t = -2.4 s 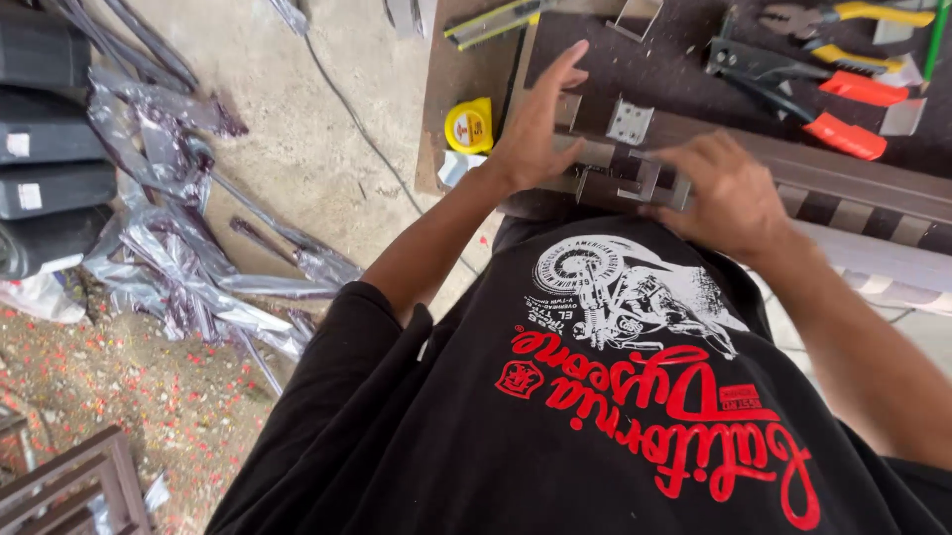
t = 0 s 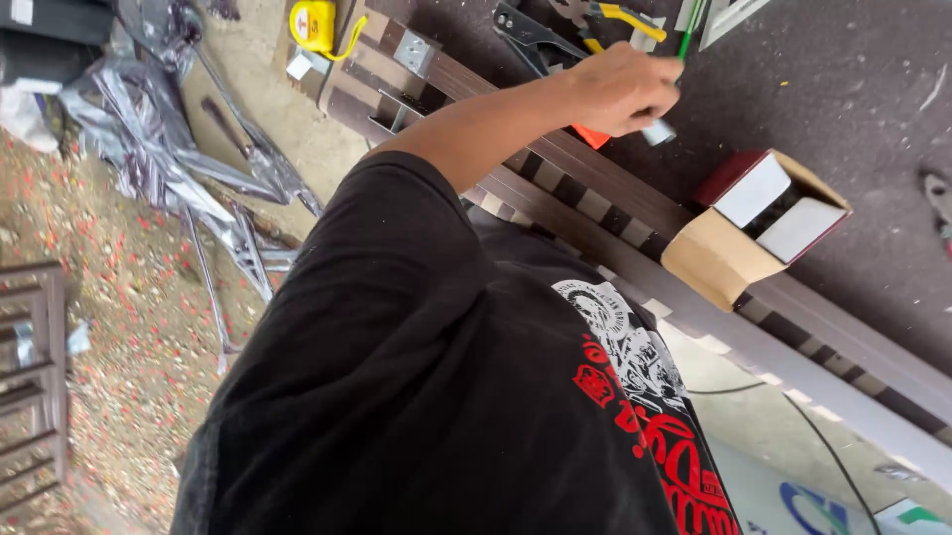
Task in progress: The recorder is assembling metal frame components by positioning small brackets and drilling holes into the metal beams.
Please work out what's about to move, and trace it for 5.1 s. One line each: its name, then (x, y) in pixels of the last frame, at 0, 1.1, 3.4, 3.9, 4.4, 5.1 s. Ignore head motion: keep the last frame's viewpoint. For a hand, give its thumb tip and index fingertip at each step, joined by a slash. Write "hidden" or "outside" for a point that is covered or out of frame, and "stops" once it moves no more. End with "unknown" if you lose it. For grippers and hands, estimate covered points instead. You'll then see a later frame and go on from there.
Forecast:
yellow electric drill: hidden hidden hidden hidden (687, 309) (553, 326)
small aluminium angle bracket: (657, 131) (383, 41) (659, 83) stops
small aluminium angle bracket: hidden hidden (775, 51) (540, 26) (457, 57) (483, 83)
left hand: (638, 121)/(639, 115) (396, 67)/(395, 13) (762, 61)/(770, 28) (517, 18)/outside (480, 95)/(479, 40) (511, 111)/(522, 77)

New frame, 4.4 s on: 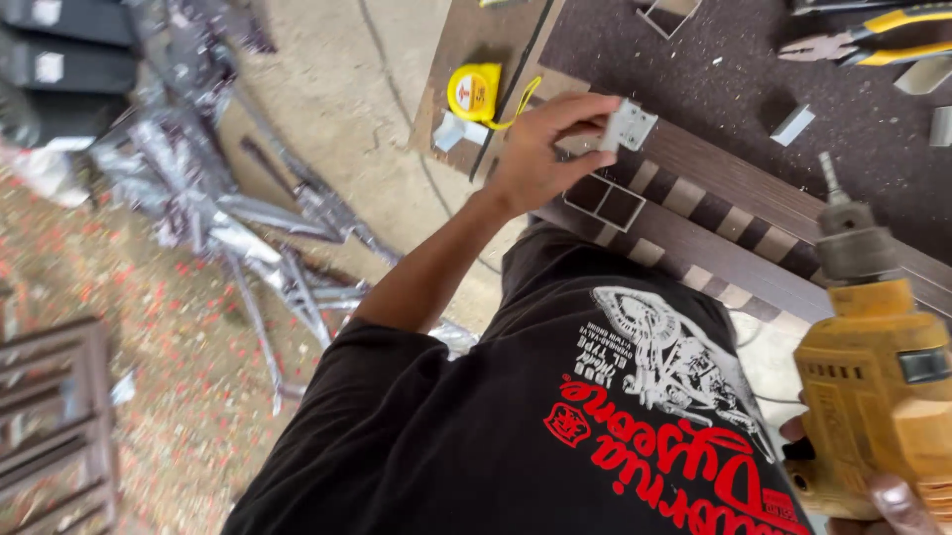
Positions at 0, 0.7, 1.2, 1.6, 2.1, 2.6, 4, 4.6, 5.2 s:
yellow electric drill: (881, 379) (740, 420) (877, 361) (891, 343) (772, 353) (647, 330) (712, 324) (689, 312) (639, 272)
small aluminium angle bracket: (610, 134) (633, 146) (603, 128) (624, 95) (477, 179) (470, 183) (551, 154) stops
small aluminium angle bracket: (451, 132) (451, 132) (451, 132) (451, 132) (451, 132) (451, 132) (451, 132) (486, 120) (424, 183)
yellow 5m tape measure: (474, 92) (474, 92) (474, 92) (474, 92) (474, 92) (474, 92) (474, 92) (514, 85) (525, 47)
left hand: (609, 162)/(615, 104) (622, 166)/(640, 130) (600, 154)/(620, 115) (634, 130)/(641, 78) (480, 188)/(469, 165) (454, 190)/(461, 159) (478, 123)/(503, 114) (498, 123)/(481, 97) (426, 183)/(423, 167)
right hand: (919, 473)/(896, 403) (725, 499)/(763, 447) (895, 452)/(900, 372) (927, 436)/(910, 333) (758, 431)/(810, 361) (628, 403)/(697, 328) (700, 399)/(757, 324) (676, 386)/(737, 327) (627, 333)/(680, 263)

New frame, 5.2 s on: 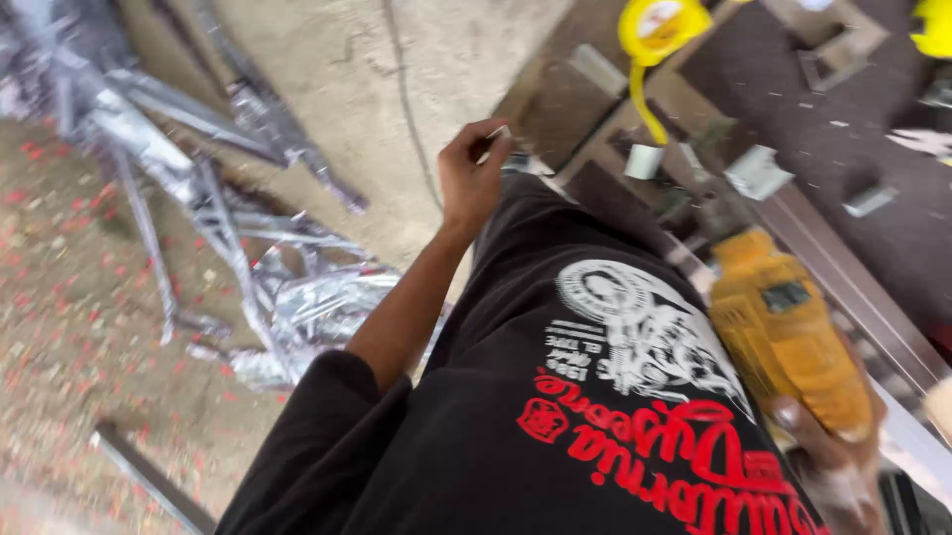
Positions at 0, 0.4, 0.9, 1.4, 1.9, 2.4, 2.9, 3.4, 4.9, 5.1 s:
yellow electric drill: (781, 327) (792, 340) (772, 357) (763, 353) (752, 332) (781, 286) (799, 338) (775, 299) (583, 192) (570, 183)
small aluminium angle bracket: (644, 162) (644, 162) (644, 162) (644, 162) (644, 162) (644, 162) (590, 159) (542, 156) (574, 150) (576, 151)
small aluminium angle bracket: (498, 138) (562, 144) (546, 144) (549, 155) (539, 161) (531, 149) (615, 95) stops
left hand: (508, 142)/(507, 120) (554, 161)/(556, 140) (558, 143)/(539, 134) (537, 153)/(532, 148) (534, 163)/(539, 168) (533, 161)/(527, 160) (633, 182)/(640, 135) (538, 162)/(523, 150) (558, 155)/(556, 158) (561, 155)/(557, 160)
right hand: (783, 394)/(810, 323) (768, 421)/(821, 351) (756, 441)/(810, 365) (771, 429)/(813, 366) (754, 409)/(807, 315) (776, 355)/(817, 275) (798, 405)/(820, 346) (770, 365)/(822, 296) (584, 260)/(588, 180) (572, 237)/(593, 145)

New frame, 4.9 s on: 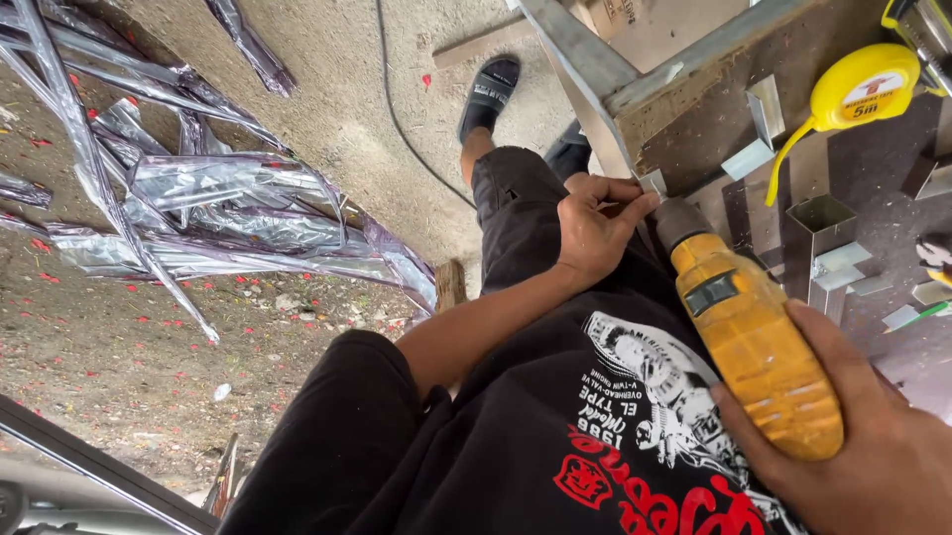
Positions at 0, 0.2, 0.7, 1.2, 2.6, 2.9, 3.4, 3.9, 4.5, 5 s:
yellow electric drill: (744, 334) (738, 325) (728, 343) (774, 375) (804, 389) (787, 404) (782, 409) outside hidden hidden
small aluminium angle bracket: (653, 184) (655, 186) (655, 182) (653, 178) (660, 194) (662, 186) (642, 171) (618, 125) (488, 106) (612, 153)
left hand: (650, 201)/(641, 198) (653, 201)/(642, 201) (652, 200)/(642, 197) (656, 205)/(644, 199) (670, 209)/(650, 212) (673, 206)/(653, 207) (661, 191)/(642, 196) (659, 161)/(619, 119) (521, 95)/(522, 108) (513, 241)/(523, 233)
right hand: (722, 410)/(767, 335) (724, 390)/(796, 305) (714, 405)/(792, 313) (737, 424)/(820, 349) (766, 431)/(835, 358) (748, 437)/(826, 364) (721, 458)/(791, 364) outside/(810, 498) unknown

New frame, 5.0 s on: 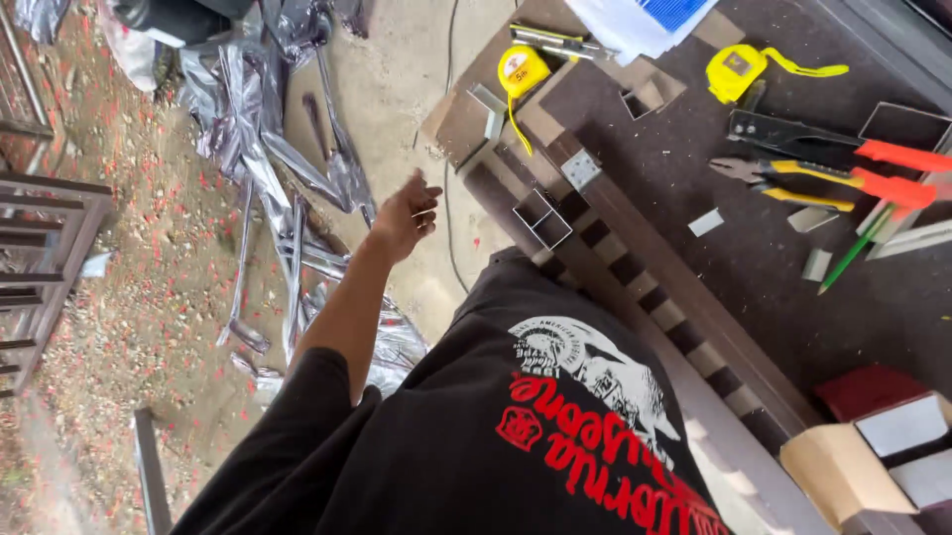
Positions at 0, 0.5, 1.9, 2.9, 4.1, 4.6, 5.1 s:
small aluminium angle bracket: (478, 128) (523, 90) (612, 336) (566, 328) (605, 309) (582, 240) (582, 231)
short rectangular metal tube offcut: (541, 218) (541, 218) (545, 170) (580, 198) (568, 171) (560, 217) (575, 222)
left hand: (422, 168)/(442, 184) (507, 101)/(530, 78) (511, 183)/(547, 156) (538, 201)/(584, 179) (516, 188)/(576, 139) (528, 215)/(585, 163) (549, 233)/(597, 168)

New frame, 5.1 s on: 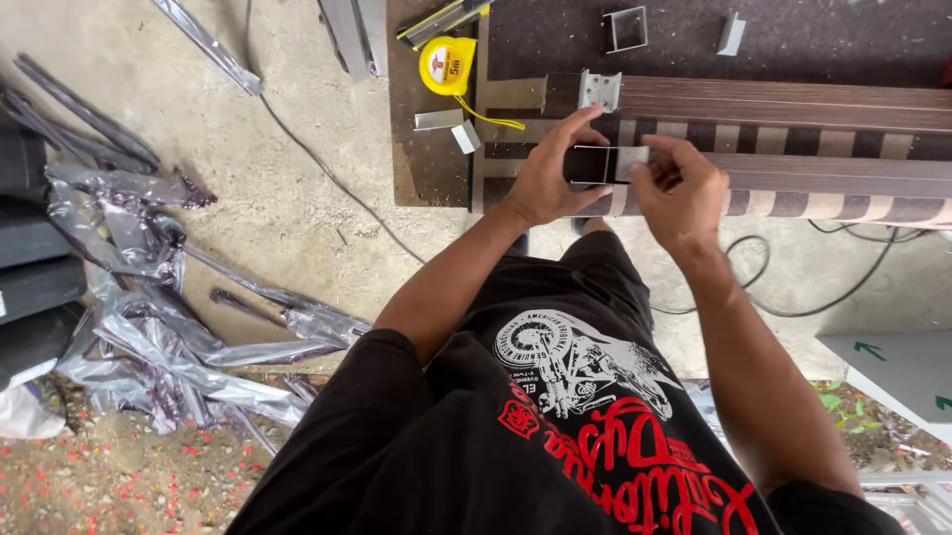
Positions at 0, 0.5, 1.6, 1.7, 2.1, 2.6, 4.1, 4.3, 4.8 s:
small aluminium angle bracket: (632, 162) (640, 168) (656, 168) (658, 168) (662, 169) (659, 172) (653, 184) stops
short rectangular metal tube offcut: (592, 165) (603, 165) (615, 165) (617, 165) (626, 167) (637, 170) (630, 182) stops
left hand: (611, 193)/(599, 104) (617, 195)/(621, 116) (610, 196)/(594, 112) (607, 195)/(597, 113) (624, 200)/(635, 143) (636, 199)/(661, 169) (632, 209)/(656, 186) stops
right hand: (636, 165)/(645, 140) (630, 196)/(668, 128) (650, 187)/(690, 133) (651, 185)/(692, 130) (653, 194)/(698, 132) (652, 198)/(697, 130) (656, 216)/(690, 157) stops

